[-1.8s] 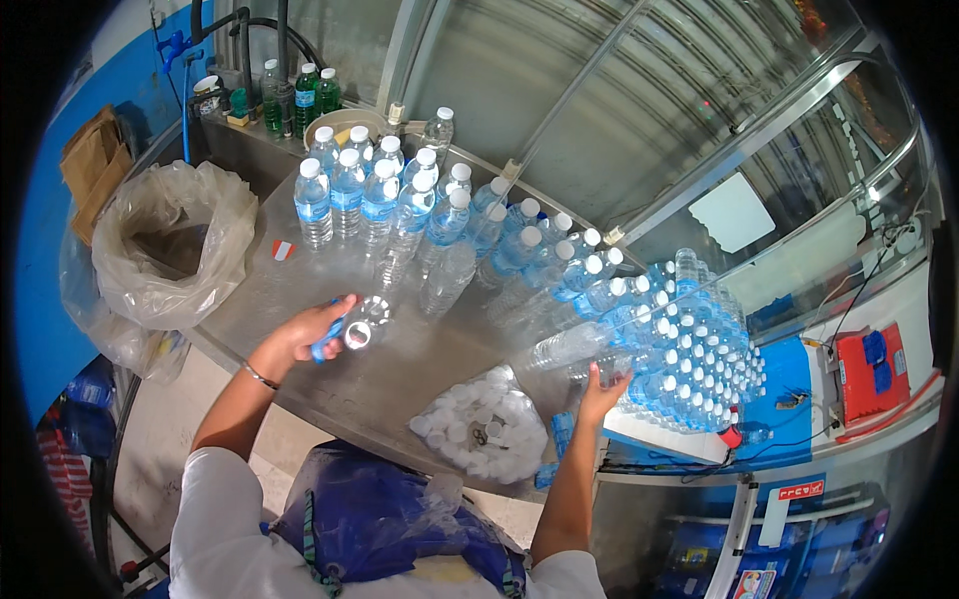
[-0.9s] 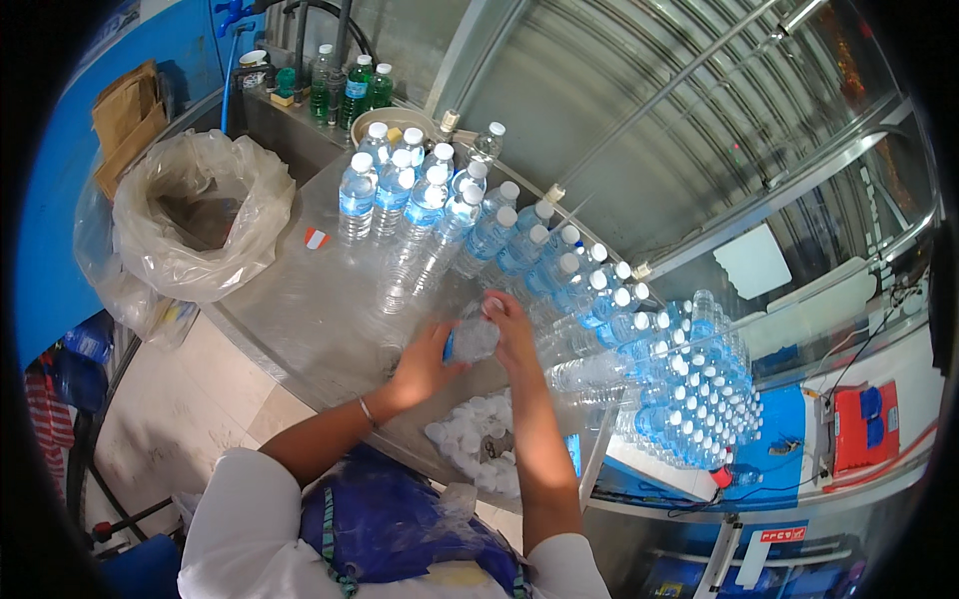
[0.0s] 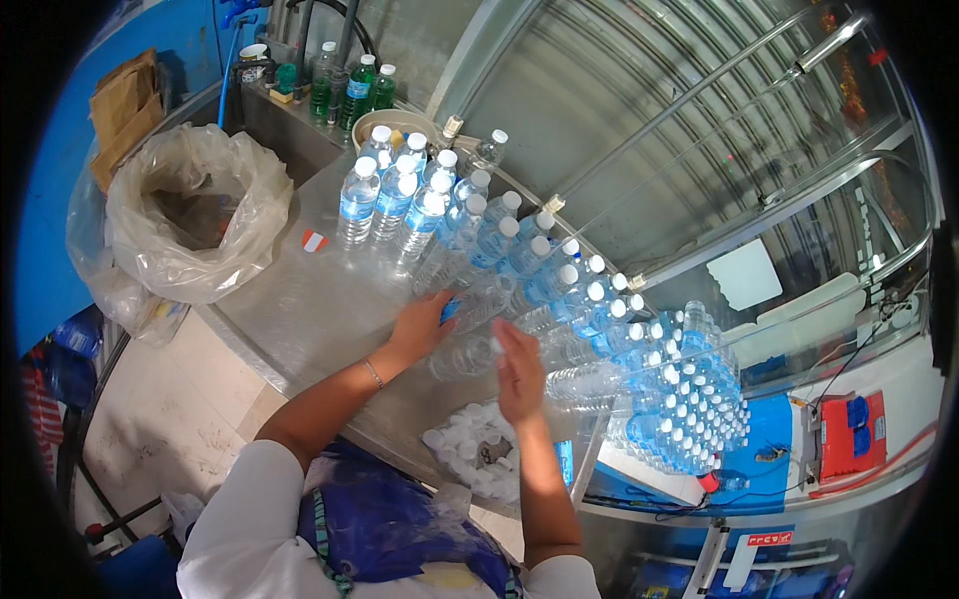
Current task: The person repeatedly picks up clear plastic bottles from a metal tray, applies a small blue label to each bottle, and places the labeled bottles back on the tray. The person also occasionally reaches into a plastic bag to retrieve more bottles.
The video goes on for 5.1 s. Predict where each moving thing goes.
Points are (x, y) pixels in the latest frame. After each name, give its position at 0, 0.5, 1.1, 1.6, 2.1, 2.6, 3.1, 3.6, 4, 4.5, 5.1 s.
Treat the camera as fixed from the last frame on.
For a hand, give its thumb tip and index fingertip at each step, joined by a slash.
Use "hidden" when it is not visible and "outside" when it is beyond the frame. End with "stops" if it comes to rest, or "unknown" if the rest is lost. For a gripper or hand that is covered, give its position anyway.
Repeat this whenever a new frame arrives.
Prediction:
stack of blue labels: (450, 310) (439, 347) (375, 277) (331, 299) (338, 325) (411, 357) (519, 361) (571, 371) (553, 378) (490, 352) (498, 448)
clear plastic bottle: (465, 356) (460, 352) (392, 275) stops
clear plastic bottle: (482, 304) (477, 304) (481, 304) (530, 331) (482, 308) (480, 310) (584, 380) (592, 378) (581, 378) (508, 347) (507, 350)
left hand: (452, 322)/(453, 294) (449, 378)/(455, 329) (400, 306)/(381, 249) (366, 316)/(340, 272) (361, 323)/(356, 304) (419, 352)/(425, 338) (513, 369)/(519, 359) (574, 396)/(574, 356) (557, 397)/(559, 359) (499, 377)/(493, 336) (489, 442)/(495, 436)
right hand: (497, 353)/(499, 325) (492, 305)/(528, 272) (489, 292)/(526, 262) (523, 314)/(495, 310) (478, 306)/(515, 279) (452, 346)/(477, 326) (596, 377)/(632, 374) (610, 392)/(632, 393) (580, 401)/(596, 400) (573, 380)/(607, 368) (595, 377)/(624, 365)

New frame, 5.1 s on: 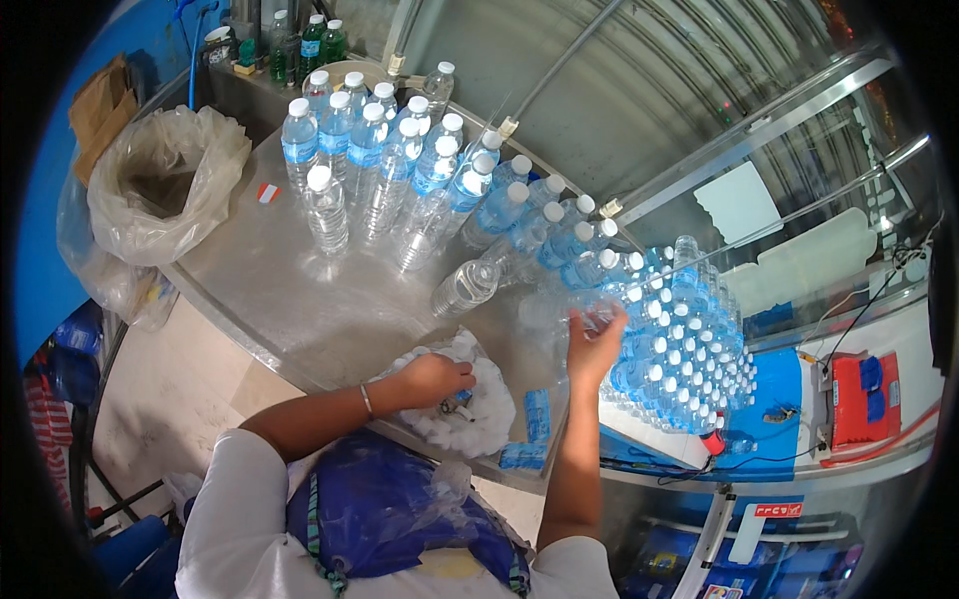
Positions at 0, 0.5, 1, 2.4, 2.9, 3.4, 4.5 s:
stack of blue labels: (462, 397) (471, 358) (522, 316) (480, 287) (445, 336) (472, 273) (295, 191)
clear plastic bottle: (466, 286) (466, 286) (466, 286) (489, 282) (469, 293) stops
clear plastic bottle: (562, 314) (566, 308) (576, 371) (575, 314) (540, 309) stops
left hand: (452, 390)/(458, 383) (478, 371)/(479, 369) (533, 319)/(535, 318) (475, 286)/(493, 260) (458, 338)/(449, 310) (486, 304)/(484, 245) (328, 212)/(302, 168)
right hand: (566, 314)/(600, 301) (566, 311)/(604, 292) (575, 342)/(546, 332) (563, 318)/(602, 307) (461, 339)/(464, 328) (497, 283)/(494, 265) (361, 186)/(357, 176)

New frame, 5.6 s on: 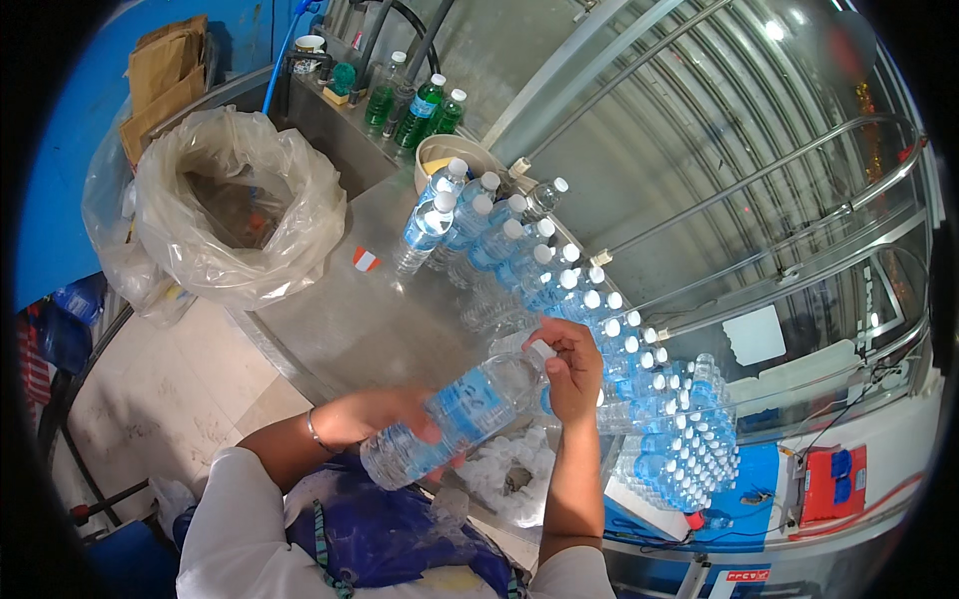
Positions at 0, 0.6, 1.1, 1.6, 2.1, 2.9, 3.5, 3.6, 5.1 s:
clear plastic bottle: (454, 419) (453, 445) (474, 352) (457, 263) (443, 277) stops
clear plastic bottle: (547, 396) (547, 396) (547, 396) (547, 396) (530, 404) (472, 403) (386, 210) (387, 210) (405, 190)
large translucent plastic bag: (240, 205) (240, 205) (240, 205) (240, 205) (240, 205) (240, 205) (230, 195) (234, 198) (263, 195)
left hand: (442, 442)/(475, 430) (418, 454)/(479, 470) (454, 389)/(443, 336) (463, 291)/(434, 256) (509, 444)/(508, 389) (437, 454)/(443, 400) (292, 219)/(292, 182) (279, 200)/(282, 172) (299, 262)/(282, 255)
right hand: (548, 355)/(534, 325) (547, 399)/(534, 377) (530, 339)/(534, 330) (577, 391)/(593, 379) (576, 395)/(581, 375) (523, 368)/(520, 373) (408, 169)/(421, 174) (412, 170)/(425, 174) (322, 184)/(340, 183)

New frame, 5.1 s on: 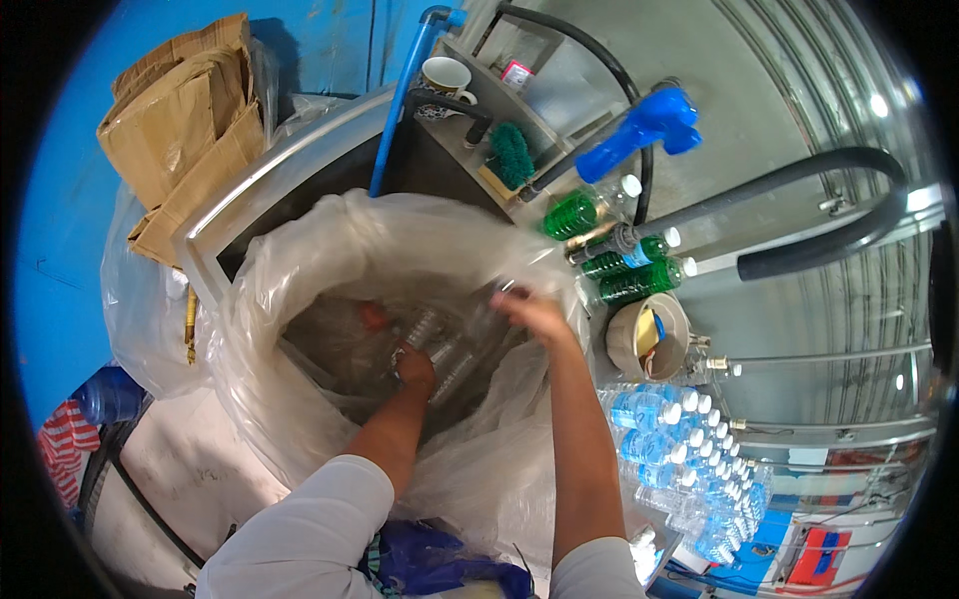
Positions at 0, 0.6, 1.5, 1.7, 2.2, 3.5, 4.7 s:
stack of blue labels: hidden (399, 335) (574, 483) hidden hidden hidden hidden
clear plastic bottle: (487, 317) (620, 498) (606, 563) stops
left hand: (424, 352)/(399, 341) (427, 376)/(415, 343) (556, 499)/(568, 466) (473, 355)/(471, 332) (427, 355)/(423, 345) (404, 363)/(392, 353) (404, 352)/(397, 343)
right hand: (490, 321)/(499, 301) (603, 533)/(659, 479) (615, 502)/(641, 490) (611, 478)/(620, 457) (448, 336)/(456, 337) (429, 355)/(430, 361) (428, 339)/(429, 350)

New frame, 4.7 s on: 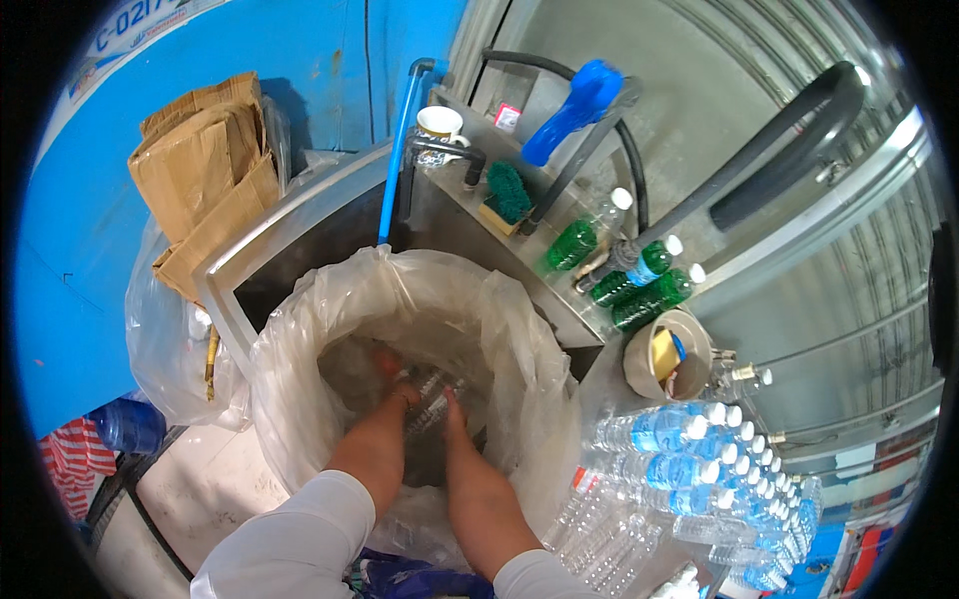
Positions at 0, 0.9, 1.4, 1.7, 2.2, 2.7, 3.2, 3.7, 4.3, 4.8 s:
stack of blue labels: hidden hidden (695, 534) (687, 538) (672, 547) outside (676, 594) (681, 597) (727, 545) (705, 562)
clear plastic bottle: hidden (756, 564) (756, 564) (756, 564) (756, 564) (756, 564) (756, 564) (756, 564) (753, 553) (727, 562)
clear plastic bottle: hidden (538, 512) (716, 529) (698, 516) (696, 537) stops
clear plastic bottle: hidden (574, 523) (680, 578) (708, 521) (716, 509) (712, 514) (720, 521) (703, 519) (735, 534) (735, 534)
left hand: (424, 399)/(417, 392) (484, 551)/(484, 492) (688, 546)/(699, 518) (682, 533)/(683, 507) (666, 557)/(678, 539) outside/(668, 596) (665, 598)/(673, 588) outside/(679, 591) (722, 556)/(739, 528) (704, 573)/(717, 546)
right hand: (447, 386)/(451, 398) (591, 534)/(571, 486) (720, 561)/(713, 545) (711, 525)/(740, 501) (721, 520)/(741, 496) (729, 516)/(748, 489) (721, 511)/(701, 513) (714, 520)/(743, 495) outside/(660, 597) (729, 534)/(729, 527)

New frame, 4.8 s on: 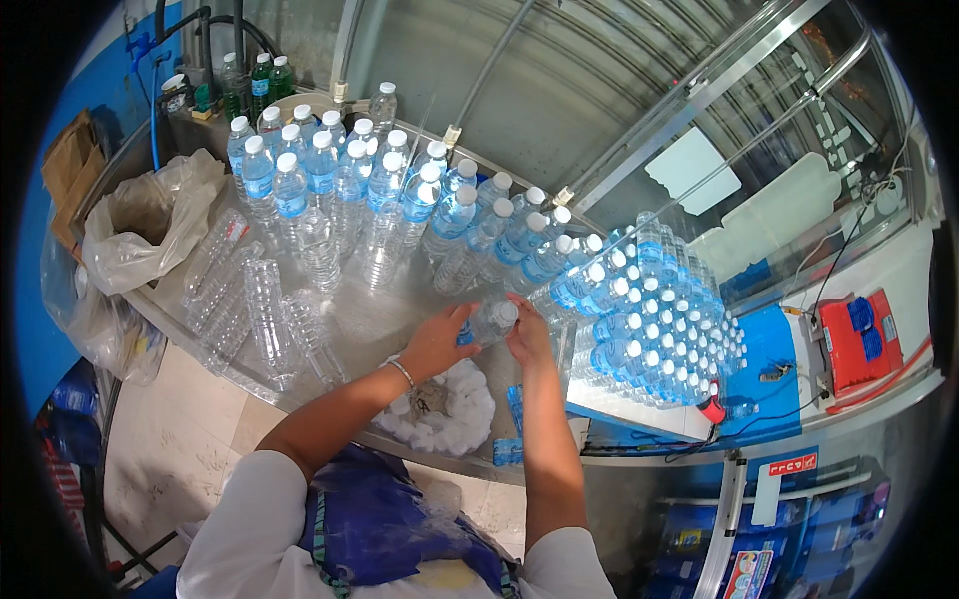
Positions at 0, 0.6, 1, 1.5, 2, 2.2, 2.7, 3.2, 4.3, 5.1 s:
stack of blue labels: (466, 332) (467, 334) (466, 335) (434, 308) (429, 434) (433, 394) (491, 285) (558, 290) (539, 305) (379, 372)
clear plastic bottle: (491, 320) (494, 323) (483, 321) (453, 292) stops
clear plastic bottle: (462, 267) (462, 267) (462, 267) hidden hidden hidden hidden hidden hidden (525, 305)
left hand: (477, 351)/(472, 306) (478, 350)/(475, 304) (474, 345)/(474, 301) (441, 325)/(428, 281) (421, 439)/(435, 425) (424, 402)/(441, 388) (479, 300)/(496, 262) (543, 274)/(542, 268) (540, 320)/(547, 280) (373, 378)/(381, 359)
right hand: (518, 302)/(512, 294) (529, 331)/(528, 313) (496, 316)/(506, 291) (439, 431)/(439, 413) (457, 405)/(459, 400) (506, 326)/(504, 322) (522, 311)/(514, 300) (566, 316)/(581, 292) (362, 249)/(365, 209) (535, 302)/(570, 278)

